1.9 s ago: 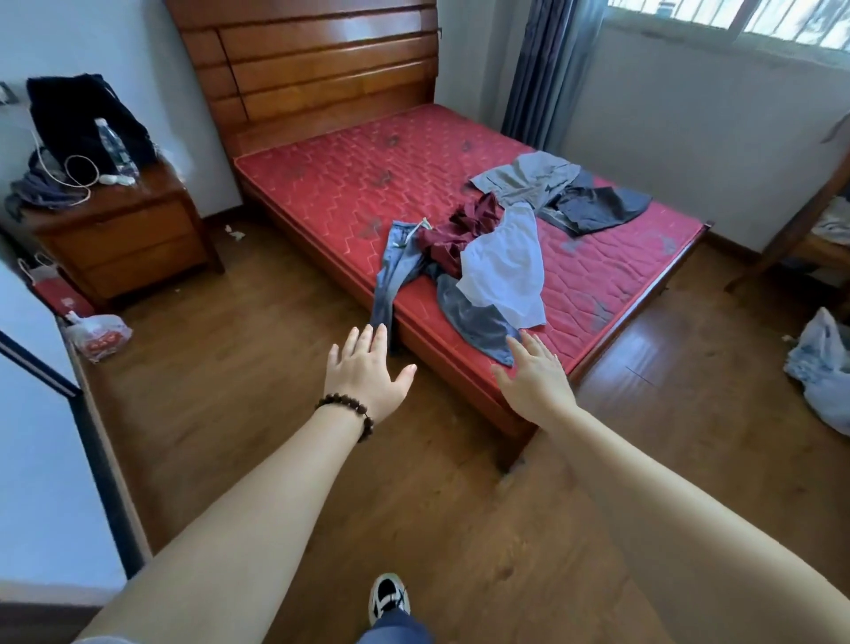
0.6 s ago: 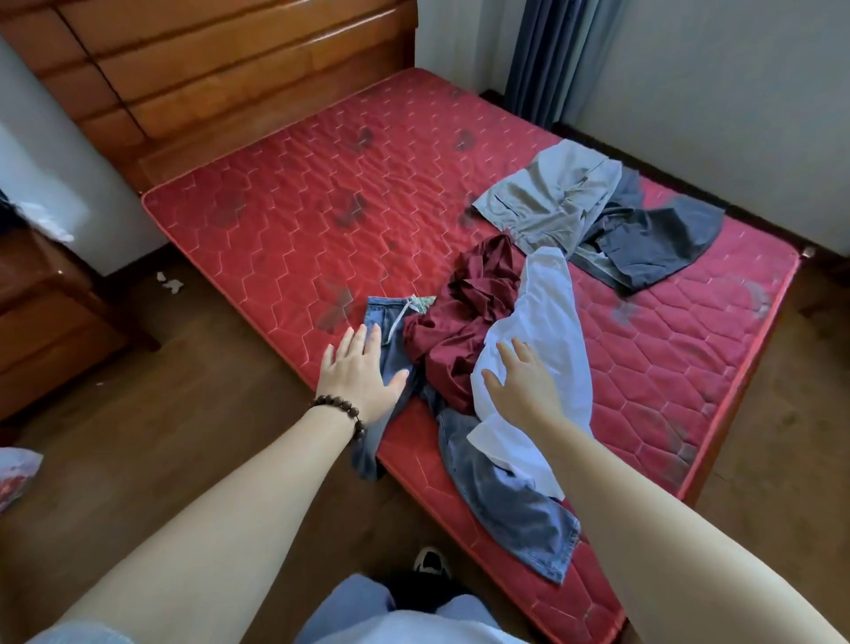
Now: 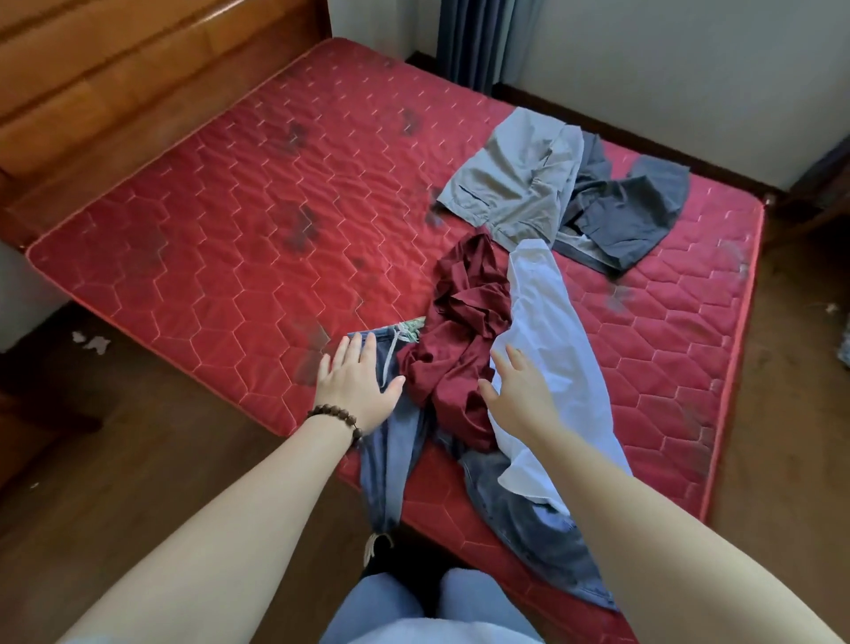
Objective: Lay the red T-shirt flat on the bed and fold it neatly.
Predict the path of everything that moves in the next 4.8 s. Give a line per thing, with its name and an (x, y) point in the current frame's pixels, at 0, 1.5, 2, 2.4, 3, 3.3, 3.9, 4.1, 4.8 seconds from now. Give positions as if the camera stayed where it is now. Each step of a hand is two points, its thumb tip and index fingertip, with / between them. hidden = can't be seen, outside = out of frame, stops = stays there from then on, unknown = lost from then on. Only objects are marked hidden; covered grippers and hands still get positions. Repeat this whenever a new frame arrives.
dark red short-sleeved shirt: (460, 335) (461, 334) (457, 282) (457, 219) (479, 174) (449, 152) (479, 151) (485, 152) (544, 135)
left hand: (399, 370)/(365, 328) (423, 322)/(425, 322) (409, 211)/(403, 223) (511, 118)/(501, 57) outside outside outside outside outside
right hand: (482, 376)/(495, 347) (480, 320)/(484, 323) (517, 214)/(515, 216) (491, 42)/(483, 35) (539, 135)/(537, 125) outside outside outside outside

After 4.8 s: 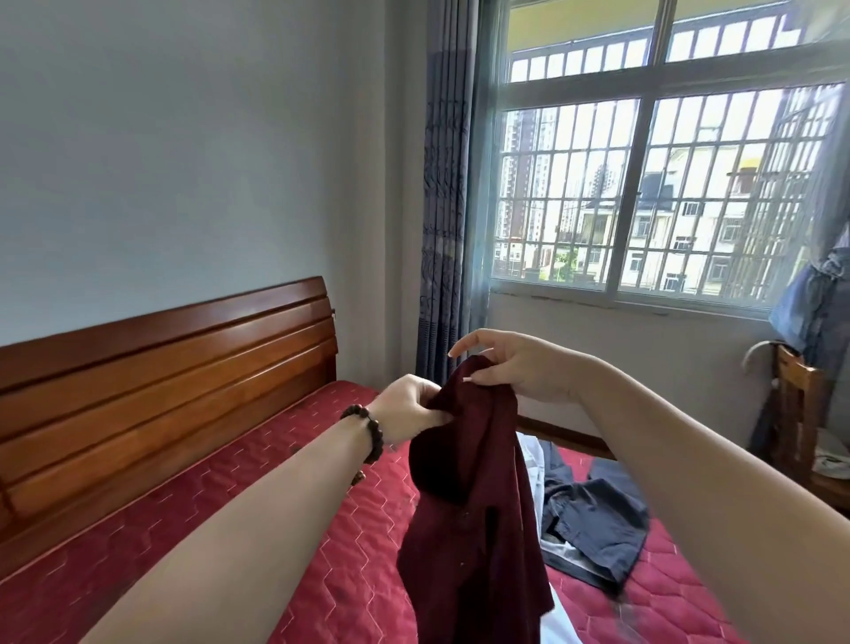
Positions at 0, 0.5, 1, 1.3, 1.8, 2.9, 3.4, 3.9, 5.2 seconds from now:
dark red short-sleeved shirt: (475, 511) (462, 480) (396, 490) (285, 502) (75, 542) (221, 469) (242, 439) (204, 443) (174, 415)
left hand: (449, 419)/(452, 415) (428, 332)/(425, 354) (364, 361)/(363, 368) (232, 384)/(246, 377) (97, 377)/(77, 387) (204, 370)/(198, 368) (236, 354)/(241, 357) (251, 338)/(253, 346) (199, 376)/(203, 376)
right hand: (471, 381)/(451, 360) (532, 350)/(538, 363) (463, 330)/(450, 342) (329, 338)/(331, 363) (229, 396)/(222, 405) (315, 384)/(315, 385) (312, 375)/(324, 381) (248, 343)/(242, 342) (205, 329)/(204, 322)

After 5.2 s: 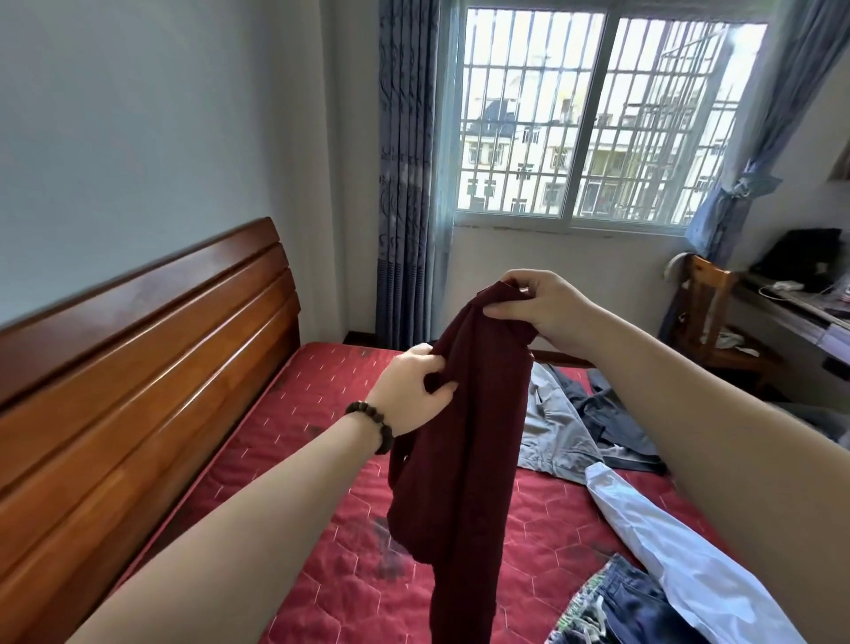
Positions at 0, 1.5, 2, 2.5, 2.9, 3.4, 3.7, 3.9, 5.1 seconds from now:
dark red short-sleeved shirt: (471, 445) (476, 466) (489, 467) (492, 478) (480, 513) (455, 555) (469, 587) (458, 604) outside
left hand: (451, 382)/(447, 380) (386, 460)/(391, 454) (399, 479)/(392, 496) (356, 526)/(348, 534) (304, 508)/(306, 517) outside outside (262, 629)/outside (326, 514)/(321, 515)
right hand: (485, 314)/(489, 303) (515, 321)/(519, 312) (546, 330)/(555, 318) (581, 332)/(593, 320) (623, 363)/(633, 350) (635, 465)/(647, 452) (626, 467)/(643, 463) (571, 450)/(583, 451) (444, 460)/(448, 458)

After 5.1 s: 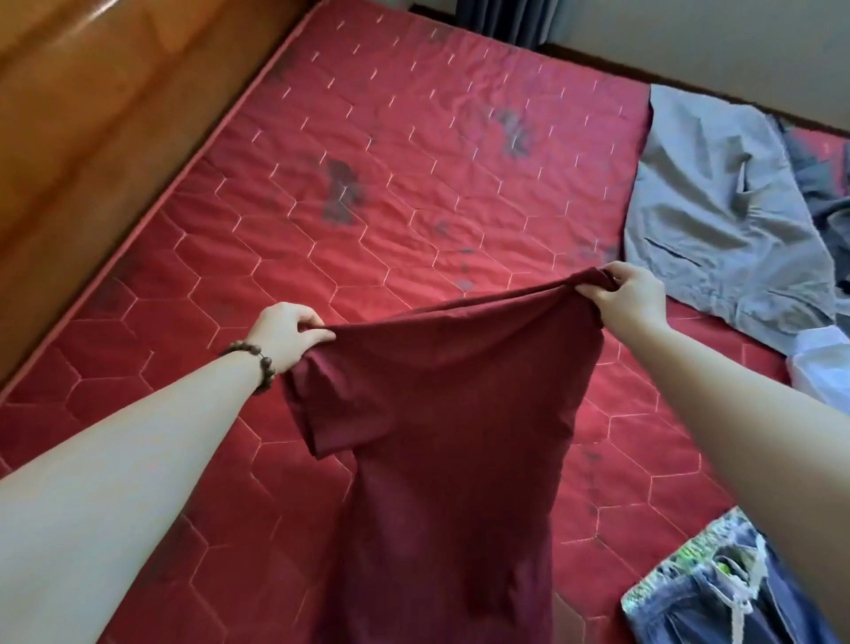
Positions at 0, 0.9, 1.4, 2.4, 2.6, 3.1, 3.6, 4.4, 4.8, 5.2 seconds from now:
dark red short-sleeved shirt: (458, 471) (447, 424) (453, 397) (444, 432) stops
left hand: (333, 337)/(323, 338) (424, 309)/(401, 304) (387, 280)/(369, 280) (463, 376)/(463, 345) (450, 419)/(450, 382) (430, 582)/(428, 529) outside outside/(353, 624) (397, 546)/(388, 493) (343, 418)/(342, 377)
right hand: (576, 287)/(582, 283) (486, 301)/(488, 277) (486, 264)/(502, 253) (470, 379)/(476, 354) (461, 418)/(469, 390) (443, 578)/(456, 535) outside outside (412, 555)/(424, 513) (373, 396)/(380, 363)

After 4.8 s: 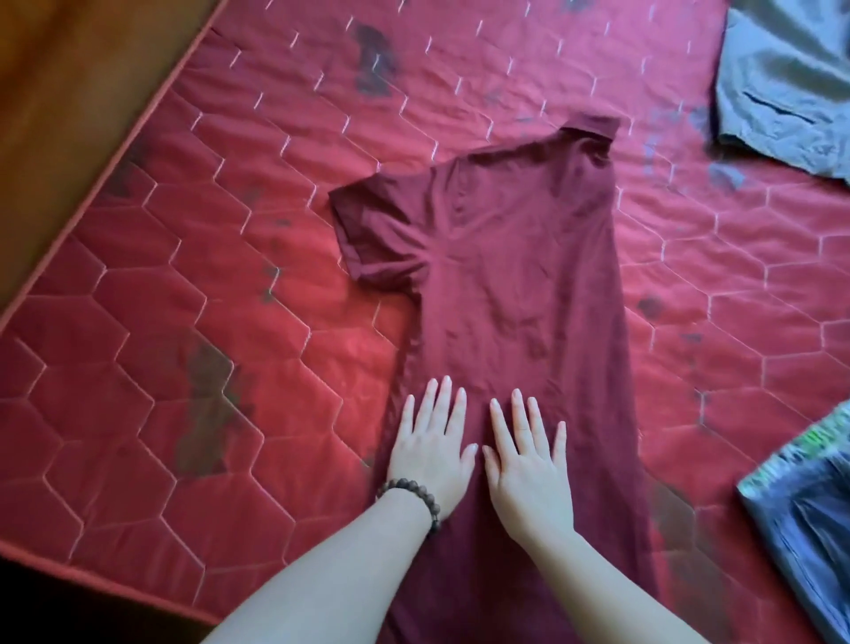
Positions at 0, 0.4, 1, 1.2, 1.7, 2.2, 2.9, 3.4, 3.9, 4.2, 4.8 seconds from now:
dark red short-sleeved shirt: (518, 372) (518, 372) (541, 343) (534, 349) (531, 342) (533, 343) (529, 362) (522, 360) (517, 356) (513, 362) (505, 356)
left hand: (473, 437)/(458, 382) (402, 301)/(396, 257) (379, 264)/(400, 222) (399, 280)/(404, 212) (364, 217)/(350, 225) (404, 257)/(404, 247) unknown
right hand: (489, 449)/(499, 404) (432, 281)/(437, 244) (407, 235)/(406, 225) (415, 200)/(403, 175) (392, 197)/(382, 187) (451, 156)/(445, 171) (495, 206)/(524, 197) (516, 229)/(525, 225) (505, 230)/(524, 249) (479, 278)/(485, 277) (489, 243)/(492, 216)

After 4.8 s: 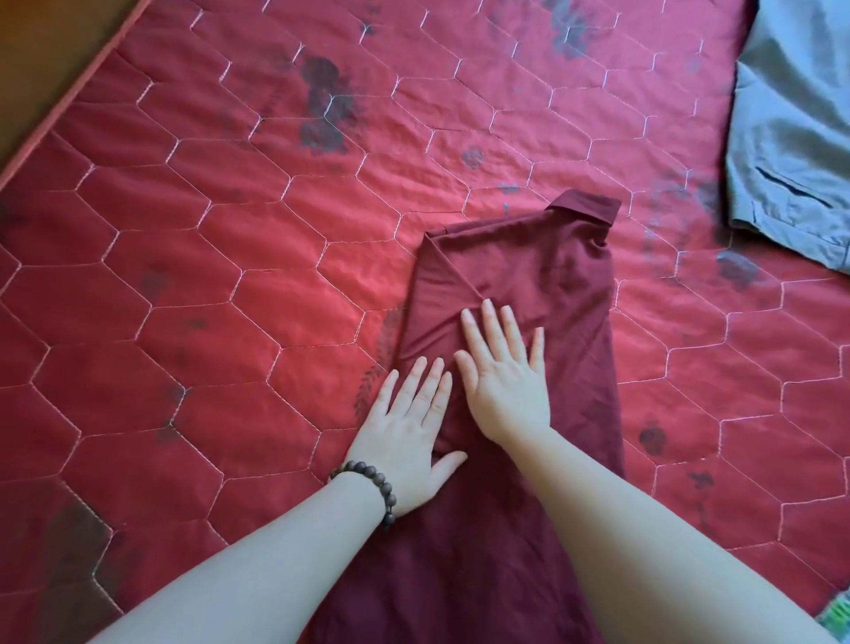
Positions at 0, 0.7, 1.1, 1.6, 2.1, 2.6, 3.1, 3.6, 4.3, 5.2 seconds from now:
dark red short-sleeved shirt: (485, 451) (485, 451) (485, 451) (485, 451) (485, 451) (485, 451) (457, 469) (468, 461) (481, 403) (475, 389)
left hand: (462, 444)/(444, 370) (464, 356)/(461, 305) (463, 505)/(455, 443) outside/(440, 619) outside outside outside outside (398, 519)/(384, 503) outside
right hand: (460, 353)/(465, 313) (476, 358)/(491, 314) (475, 507)/(493, 447) outside/(483, 636) outside outside outside outside (597, 527)/(602, 524) (635, 610)/(640, 621)

